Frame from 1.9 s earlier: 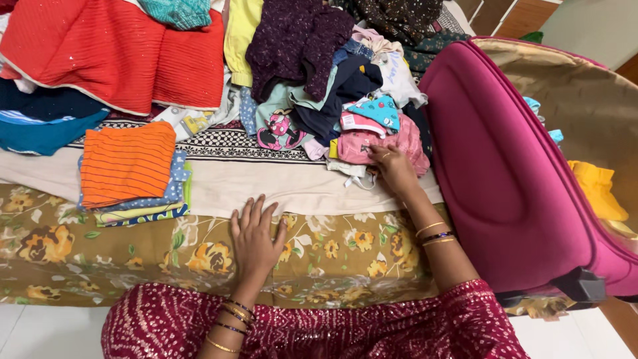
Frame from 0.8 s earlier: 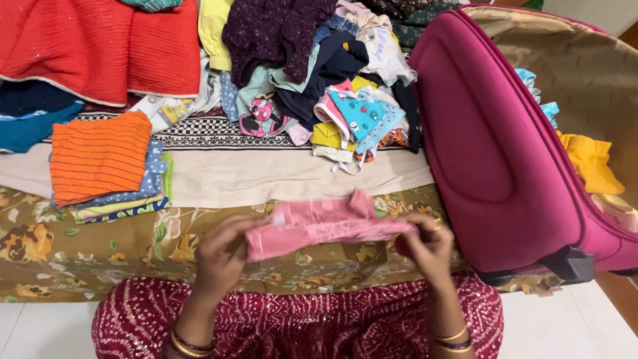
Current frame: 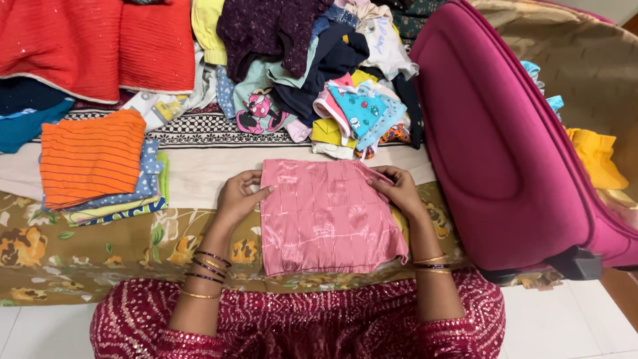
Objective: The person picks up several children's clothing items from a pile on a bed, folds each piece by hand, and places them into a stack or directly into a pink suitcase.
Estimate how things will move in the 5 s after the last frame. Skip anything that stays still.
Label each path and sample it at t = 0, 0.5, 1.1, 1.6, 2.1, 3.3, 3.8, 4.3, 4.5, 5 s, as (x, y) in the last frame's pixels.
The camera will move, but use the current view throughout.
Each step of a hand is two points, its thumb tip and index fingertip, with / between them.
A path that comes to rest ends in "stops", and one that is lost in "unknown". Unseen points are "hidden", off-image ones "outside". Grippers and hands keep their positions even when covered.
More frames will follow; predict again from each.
pink printed child's top: (327, 217) (329, 228) (322, 231) (326, 233) (330, 216) (329, 217) (330, 216) (279, 221) (278, 221) (295, 219)
left hand: (270, 189)/(268, 178) (257, 196)/(264, 195) (242, 240)/(253, 234) (269, 272)/(280, 265) (269, 221)/(262, 229) (273, 221)/(251, 207) (264, 215)/(256, 212) (216, 223)/(206, 220) (219, 223)/(208, 221) (285, 217)/(271, 208)
right hand: (372, 181)/(371, 173) (386, 196)/(380, 194) (395, 233)/(386, 208) (377, 269)/(372, 248) (384, 226)/(383, 214) (378, 224)/(382, 217) (296, 243)/(309, 208) (309, 230)/(309, 198) (317, 225)/(311, 200) (317, 222)/(313, 197)

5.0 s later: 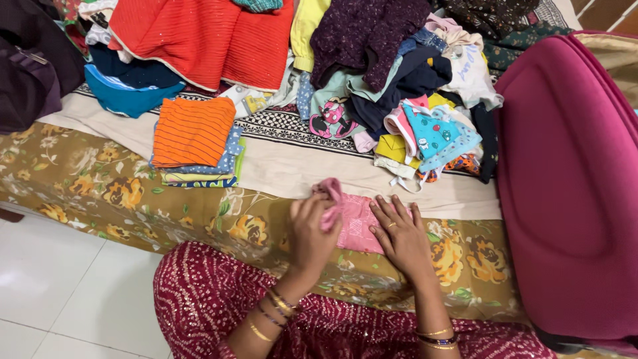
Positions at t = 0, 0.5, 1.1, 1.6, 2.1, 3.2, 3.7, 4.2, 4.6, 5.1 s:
pink printed child's top: (351, 219) (355, 217) (362, 221) (385, 215) (381, 232) (205, 130) (202, 129) stops
turquoise patterned baby bonnet: (439, 134) (439, 134) (439, 134) (439, 134) (439, 134) (439, 134) (439, 134) (442, 135) (462, 124) outside
left hand: (342, 216)/(331, 204) (362, 236)/(358, 216) (351, 247)/(343, 215) (378, 234)/(387, 221) (371, 234)/(373, 228) (207, 137)/(214, 114) (231, 148)/(212, 119) (318, 206)/(316, 188) stops
right hand: (371, 228)/(372, 203) (373, 228)/(374, 202) (343, 254)/(362, 216) (366, 246)/(369, 237) (402, 250)/(391, 236) (409, 256)/(405, 239) (402, 255)/(394, 241) (436, 153)/(436, 157) (480, 130)/(486, 137) outside

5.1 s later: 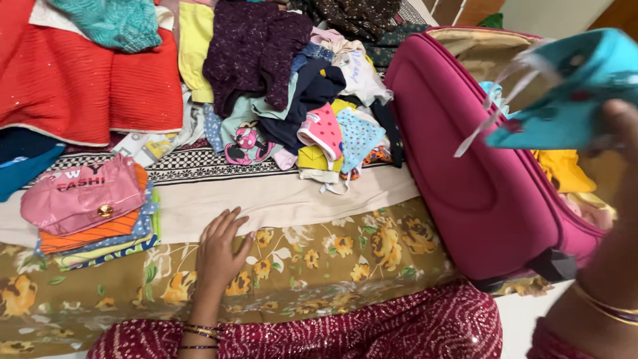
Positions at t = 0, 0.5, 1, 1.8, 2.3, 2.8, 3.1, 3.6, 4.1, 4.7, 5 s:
turquoise patterned baby bonnet: (568, 95) (620, 106) (554, 179) (561, 174) stops
pink polka-dot baby bonnet: (321, 131) (321, 131) (321, 131) (320, 128) (338, 127) outside (545, 148) (537, 144) stops
yellow child's pants: (314, 159) (314, 159) (314, 159) (314, 159) (314, 159) (314, 159) (314, 159) (314, 159) (326, 164) (305, 239) (305, 234)
left hand: (253, 235)/(247, 219) (253, 233)/(248, 218) (253, 235)/(247, 220) (252, 233)/(246, 221) (251, 233)/(247, 222) (254, 232)/(249, 218) (253, 233)/(248, 219) (251, 230)/(248, 221) (248, 231)/(248, 226) (267, 242)/(264, 227) (294, 249)/(278, 237)
right hand: (575, 118)/(585, 107) outside (576, 167)/(567, 153) (316, 152)/(324, 121) (350, 131)/(348, 124) outside (590, 158)/(616, 119) (338, 166)/(333, 147) (351, 190)/(343, 181) (313, 353)/(302, 353) (342, 251)/(342, 235)

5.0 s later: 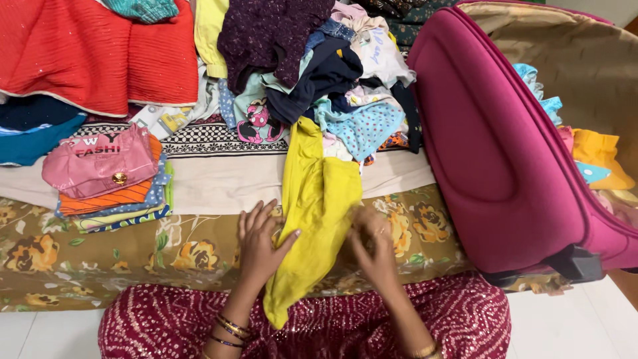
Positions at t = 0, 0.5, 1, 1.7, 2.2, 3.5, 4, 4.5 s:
yellow child's pants: (311, 219) (310, 245) (306, 239) (295, 258) (331, 264) outside (324, 305) (313, 300)
left hand: (299, 234)/(284, 220) (291, 311)/(293, 309) (312, 295)/(295, 240) (287, 270)/(303, 256) (340, 323)/(334, 325) (275, 300)/(266, 286) (274, 301)/(282, 290) (256, 255)/(258, 249)
right hand: (347, 239)/(349, 223) (339, 253)/(347, 254) (311, 314)/(302, 290) (372, 267)/(355, 257) (429, 286)/(426, 277) (419, 282)/(442, 235) (388, 286)/(387, 258) (396, 296)/(389, 268)

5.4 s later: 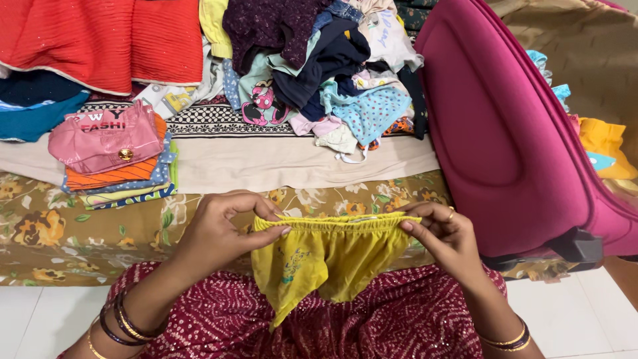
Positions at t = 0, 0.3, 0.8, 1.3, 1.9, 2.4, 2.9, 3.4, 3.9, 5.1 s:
yellow child's pants: (327, 254) (334, 263) (321, 264) (342, 249) (326, 191) (289, 186) (302, 200) (300, 200) (299, 201) (277, 204)
left hand: (279, 233)/(271, 225) (284, 268)/(317, 246) (313, 271)/(327, 221) (334, 249)/(363, 221) (290, 187)/(331, 127) (173, 170)/(178, 149) (210, 204)/(210, 183) (205, 205)/(207, 184) (201, 206)/(201, 182) (350, 260)/(346, 230)
right hand: (411, 225)/(407, 220) (401, 224)/(399, 214) (341, 286)/(358, 257) (374, 251)/(377, 237) (319, 283)/(293, 275) (420, 211)/(420, 199) (406, 180)/(416, 181) (387, 186)/(390, 187) (403, 186)/(411, 191) (311, 200)/(319, 187)

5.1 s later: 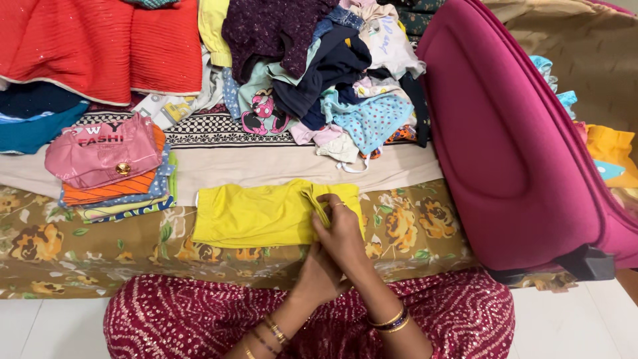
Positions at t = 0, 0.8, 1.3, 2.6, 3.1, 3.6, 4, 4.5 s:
yellow child's pants: (279, 214) (265, 212) (224, 210) (306, 236) (307, 233) (306, 230) (289, 234) (76, 125)
left hand: (353, 271)/(349, 239) (305, 234)/(290, 208) (210, 235)/(221, 221) (264, 211)/(273, 189) (268, 204)/(275, 198) (266, 201)/(265, 188) (277, 256)/(266, 206) (20, 101)/(45, 95)
right hand: (313, 212)/(321, 198) (312, 218)/(308, 217) (224, 252)/(213, 220) (313, 215)/(319, 209) (311, 205)/(322, 203) (324, 199)/(331, 201) (315, 228)/(326, 217) (324, 213)/(330, 196)

